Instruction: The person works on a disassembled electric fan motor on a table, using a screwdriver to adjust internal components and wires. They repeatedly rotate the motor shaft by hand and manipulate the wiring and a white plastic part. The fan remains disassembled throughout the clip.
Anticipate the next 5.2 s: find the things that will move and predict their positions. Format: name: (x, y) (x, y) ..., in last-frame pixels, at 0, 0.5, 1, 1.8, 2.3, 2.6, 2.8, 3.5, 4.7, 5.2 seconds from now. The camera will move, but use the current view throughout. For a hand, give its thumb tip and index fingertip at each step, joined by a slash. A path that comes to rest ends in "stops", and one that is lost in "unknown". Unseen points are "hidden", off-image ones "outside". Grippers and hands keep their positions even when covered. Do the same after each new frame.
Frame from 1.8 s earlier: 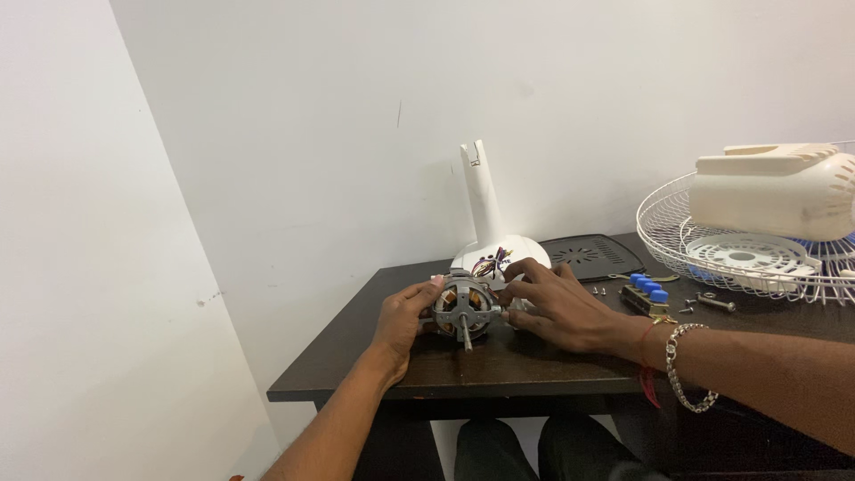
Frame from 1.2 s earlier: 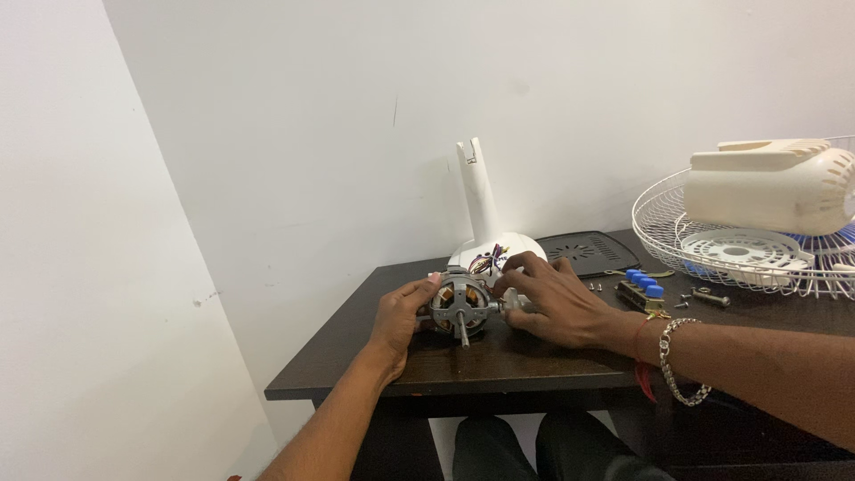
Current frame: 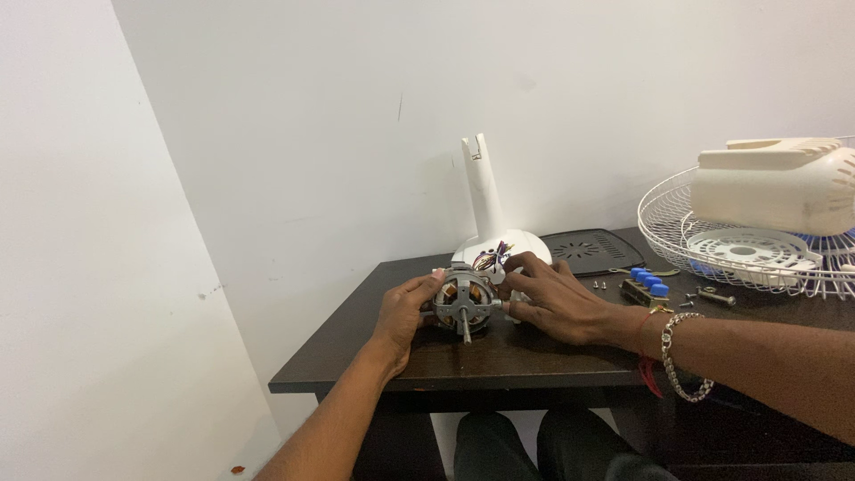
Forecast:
right hand: (505, 308)/(505, 302) (509, 300)/(506, 306) (510, 327)/(505, 295) (516, 312)/(508, 306) (508, 317)/(509, 311) (519, 265)/(520, 268) (523, 299)/(537, 301) (522, 321)/(515, 259) (509, 313)/(505, 302) (511, 309)/(510, 299)

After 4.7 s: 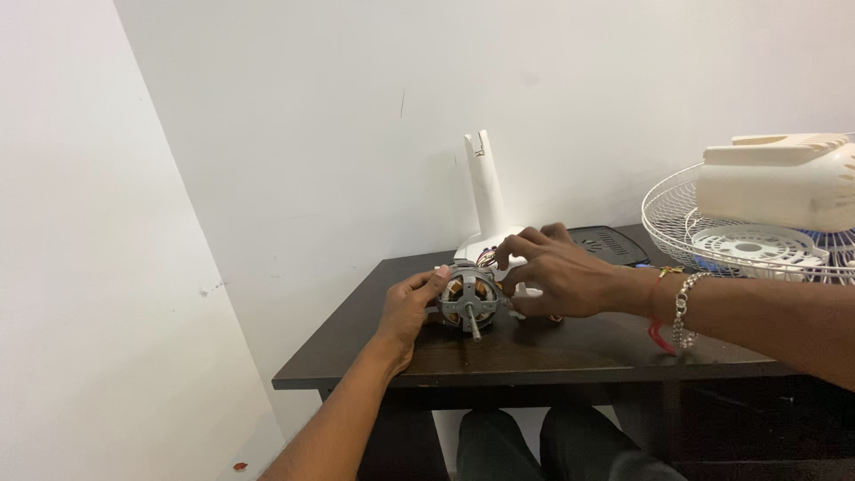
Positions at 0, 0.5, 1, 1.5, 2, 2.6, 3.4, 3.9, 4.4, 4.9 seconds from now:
right hand: (512, 312)/(507, 300) (514, 307)/(513, 297) (509, 292)/(514, 291) (586, 286)/(587, 280) (511, 314)/(508, 297) (507, 317)/(509, 293) (513, 305)/(508, 300) (508, 312)/(508, 301) (510, 311)/(508, 296) (511, 309)/(512, 305)

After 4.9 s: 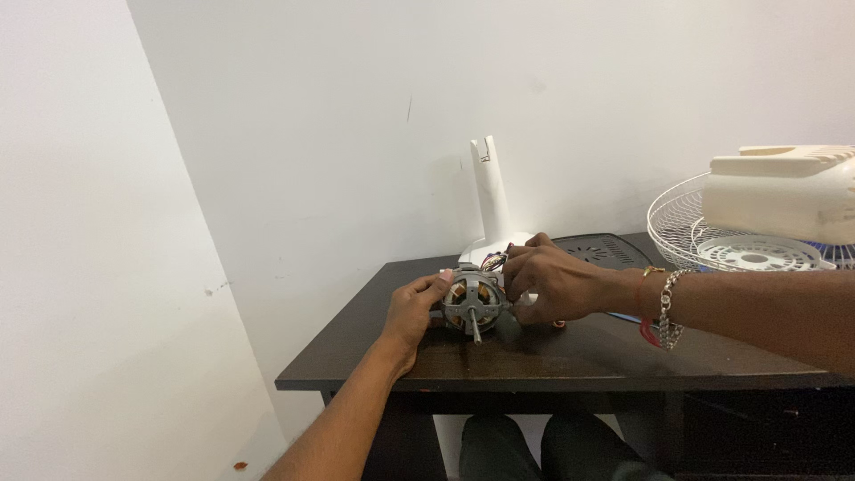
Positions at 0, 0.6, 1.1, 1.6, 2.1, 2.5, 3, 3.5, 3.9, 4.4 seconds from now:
multicoloured wire bundle: (559, 320) (559, 320) (559, 320) (559, 320) (559, 320) (559, 320) (559, 320) (559, 324) (556, 311) (583, 284)
left hand: (448, 275)/(456, 286) (450, 276)/(459, 291) (450, 279)/(458, 289) (449, 276)/(455, 288) (452, 275)/(456, 286) (449, 277)/(459, 288) (440, 279)/(456, 289) (462, 286)/(443, 278) (455, 289)/(430, 274) (454, 286)/(434, 281)
right hand: (517, 316)/(517, 311) (512, 317)/(508, 310) (518, 319)/(514, 308) (512, 313)/(510, 309) (520, 315)/(514, 308) (528, 299)/(535, 275) (526, 317)/(516, 260) (534, 289)/(526, 283) (518, 276)/(519, 280) (571, 290)/(574, 281)

